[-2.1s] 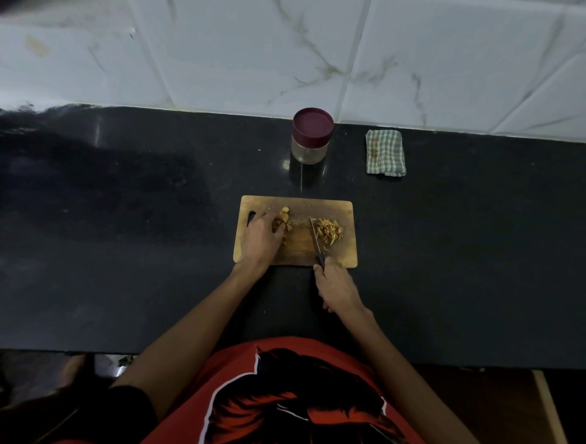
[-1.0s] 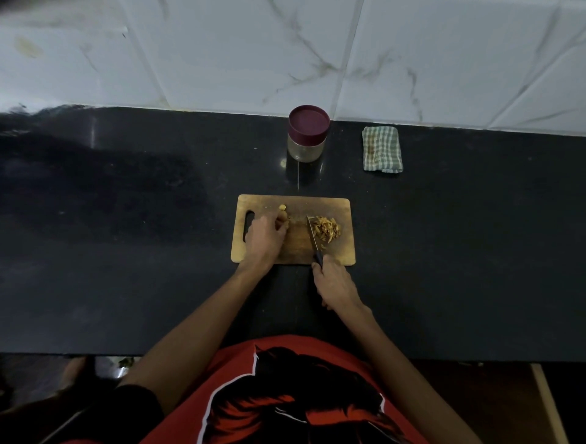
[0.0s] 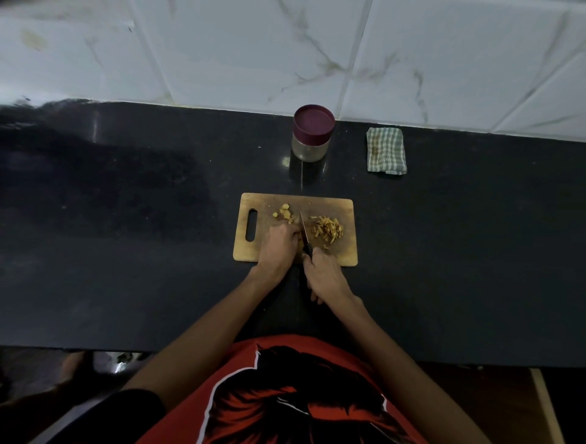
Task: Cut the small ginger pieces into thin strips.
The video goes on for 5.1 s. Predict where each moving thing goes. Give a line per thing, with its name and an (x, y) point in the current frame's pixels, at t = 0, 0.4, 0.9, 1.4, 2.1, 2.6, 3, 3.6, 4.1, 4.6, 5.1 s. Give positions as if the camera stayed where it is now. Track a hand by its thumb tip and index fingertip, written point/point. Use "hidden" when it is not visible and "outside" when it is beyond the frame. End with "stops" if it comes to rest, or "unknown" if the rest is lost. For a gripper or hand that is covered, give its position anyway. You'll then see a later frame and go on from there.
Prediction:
black-handled knife: (306, 238) (303, 235) (307, 250) (317, 248) (325, 263) (306, 244) (305, 241) (305, 244) (315, 245) (305, 244) (304, 240)
right hand: (303, 253)/(306, 263) (301, 257)/(307, 258) (307, 273)/(312, 279) (315, 267)/(317, 275) (323, 273)/(321, 288) (304, 259)/(307, 270) (303, 258)/(307, 269) (303, 263)/(307, 271) (310, 263)/(313, 274) (304, 261)/(308, 272) (302, 258)/(305, 269)

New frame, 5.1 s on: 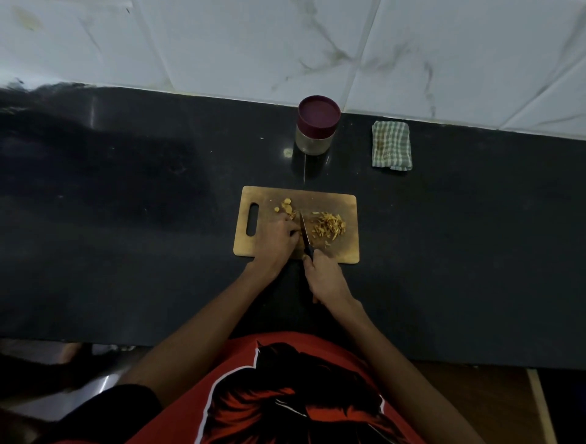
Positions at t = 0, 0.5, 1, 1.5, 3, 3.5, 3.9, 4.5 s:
black-handled knife: (306, 236) (307, 246) (310, 248) (323, 243) (316, 235) stops
small ginger slice: (287, 201) (287, 201) (287, 201) (287, 201) (284, 202) (297, 216) (300, 230) (300, 230)
left hand: (296, 230)/(299, 228) (295, 230)/(298, 233) (293, 229)/(296, 226) (289, 228)/(294, 224) (287, 201)/(288, 196) (295, 216)/(298, 213) (291, 216)/(295, 209) (284, 206)/(288, 202)
right hand: (304, 255)/(306, 266) (308, 268)/(312, 279) (308, 265)/(311, 276) (319, 260)/(323, 270) (313, 254)/(316, 262) stops

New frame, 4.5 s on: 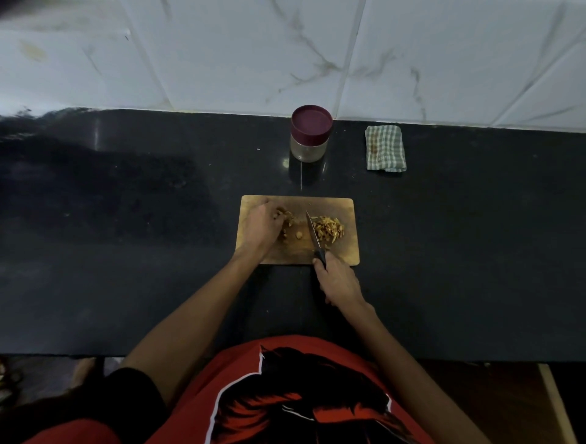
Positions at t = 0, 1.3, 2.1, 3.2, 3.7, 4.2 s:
black-handled knife: (315, 239) (315, 240) (309, 239) (316, 246) (305, 240) (306, 248)
left hand: (283, 212)/(286, 208) (295, 231)/(299, 226) stops
right hand: (314, 259)/(317, 263) (313, 259)/(317, 265) (307, 255)/(312, 264) (313, 265)/(316, 276) (305, 256)/(309, 264) (305, 269)/(311, 273)

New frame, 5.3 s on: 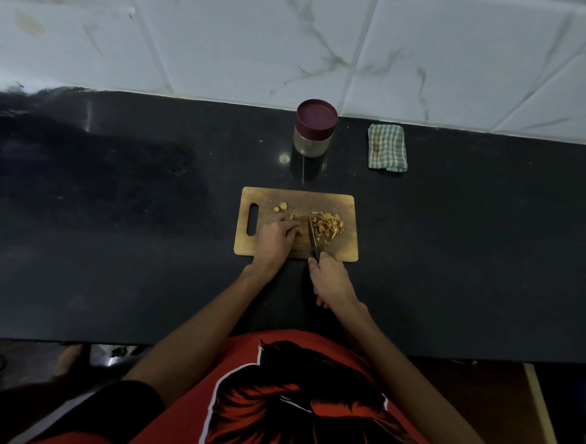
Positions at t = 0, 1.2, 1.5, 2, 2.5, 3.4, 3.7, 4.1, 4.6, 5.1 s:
left hand: (295, 228)/(297, 222) (295, 232)/(299, 228) (295, 232)/(300, 229) (295, 232)/(300, 229) (295, 231)/(298, 230) (293, 236)/(299, 229) (292, 235)/(298, 230) (291, 235)/(298, 229) (291, 235)/(296, 226) (286, 236)/(294, 227)

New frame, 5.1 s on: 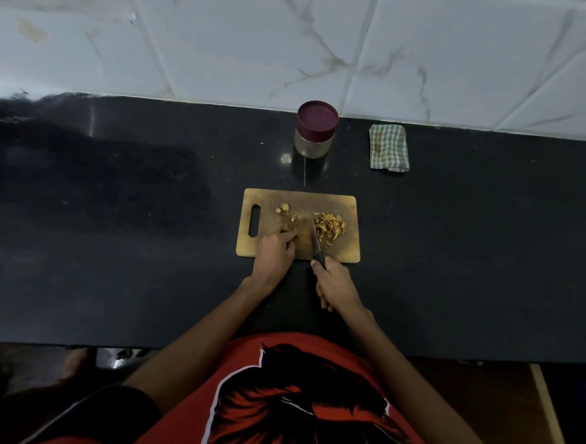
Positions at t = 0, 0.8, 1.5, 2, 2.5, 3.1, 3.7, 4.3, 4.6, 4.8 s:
black-handled knife: (317, 246) (305, 243) (303, 243) (305, 245) (316, 245) (303, 249) (326, 246) (332, 243) stops
left hand: (288, 238)/(296, 229) (285, 241)/(295, 232) (287, 244)/(295, 234) (287, 246)/(295, 235) (285, 241)/(291, 229) (278, 236)/(285, 231) (280, 236)/(286, 232) (299, 234)/(311, 213) (305, 235)/(319, 213) (309, 231)/(324, 212)
right hand: (314, 261)/(313, 272) (305, 260)/(308, 269) (303, 262)/(309, 270) (304, 265)/(309, 274) (312, 262)/(312, 270) (301, 266)/(303, 277) (322, 261)/(324, 272) (331, 255)/(335, 257) (334, 257)/(339, 254) (332, 260)/(337, 256)

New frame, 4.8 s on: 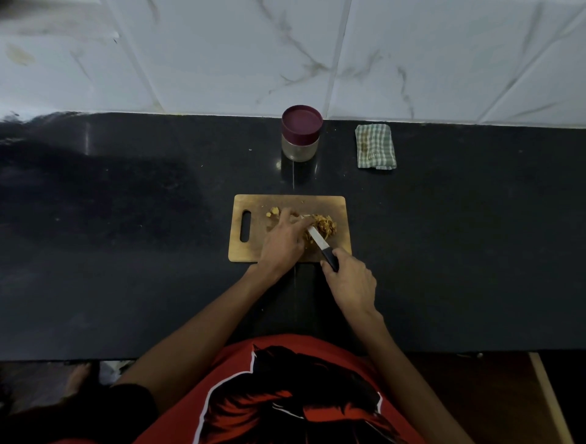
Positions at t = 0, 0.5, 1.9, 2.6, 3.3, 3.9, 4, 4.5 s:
black-handled knife: (323, 245) (313, 240) (310, 237) (310, 238) (309, 235) (309, 236) (306, 236) (294, 234)
small ginger slice: (276, 211) (276, 211) (290, 228) stops
left hand: (299, 233)/(312, 213) (253, 228)/(256, 212) (282, 220)/(285, 215) (267, 215)/(268, 211) (288, 227)/(293, 224) (286, 227)/(288, 220) (286, 227)/(286, 219) (282, 226)/(282, 218)
right hand: (323, 259)/(328, 256) (313, 251)/(314, 253) (310, 250)/(311, 255) (310, 251)/(312, 254) (309, 251)/(311, 254) (309, 250)/(311, 254) (307, 252)/(310, 255) (290, 251)/(298, 253)

